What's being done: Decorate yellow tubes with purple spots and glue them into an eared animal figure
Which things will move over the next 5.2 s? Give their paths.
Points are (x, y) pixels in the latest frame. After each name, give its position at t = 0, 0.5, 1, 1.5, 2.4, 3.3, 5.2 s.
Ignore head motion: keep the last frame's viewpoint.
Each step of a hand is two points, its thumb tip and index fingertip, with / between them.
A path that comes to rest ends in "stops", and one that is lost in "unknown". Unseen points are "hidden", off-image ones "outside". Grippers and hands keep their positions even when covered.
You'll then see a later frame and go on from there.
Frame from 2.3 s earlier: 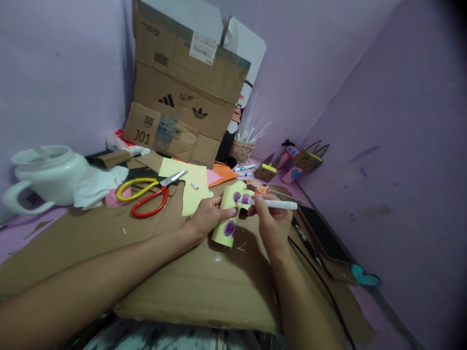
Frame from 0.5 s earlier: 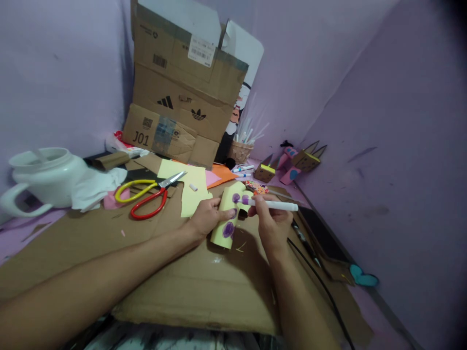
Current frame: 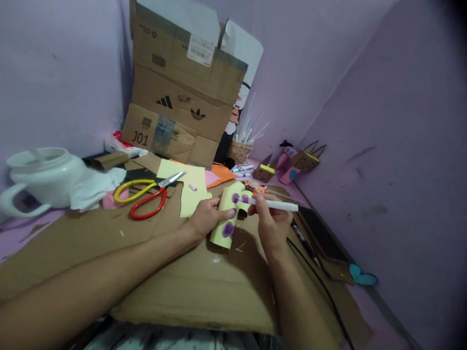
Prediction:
yellow paper tube figure with purple spots: (228, 214) (229, 214) (228, 213) (228, 213) (228, 214) (228, 213) (241, 208)
left hand: (239, 213)/(235, 207) (239, 214)/(236, 206) (239, 213)/(235, 206) (240, 212)/(234, 207) (238, 212)/(235, 207) (238, 213)/(235, 207) (242, 229)/(239, 213)
right hand: (258, 194)/(253, 200) (258, 194)/(253, 199) (260, 193)/(253, 199) (258, 194)/(253, 199) (252, 196)/(246, 200) (255, 194)/(250, 198) (265, 189)/(267, 186)

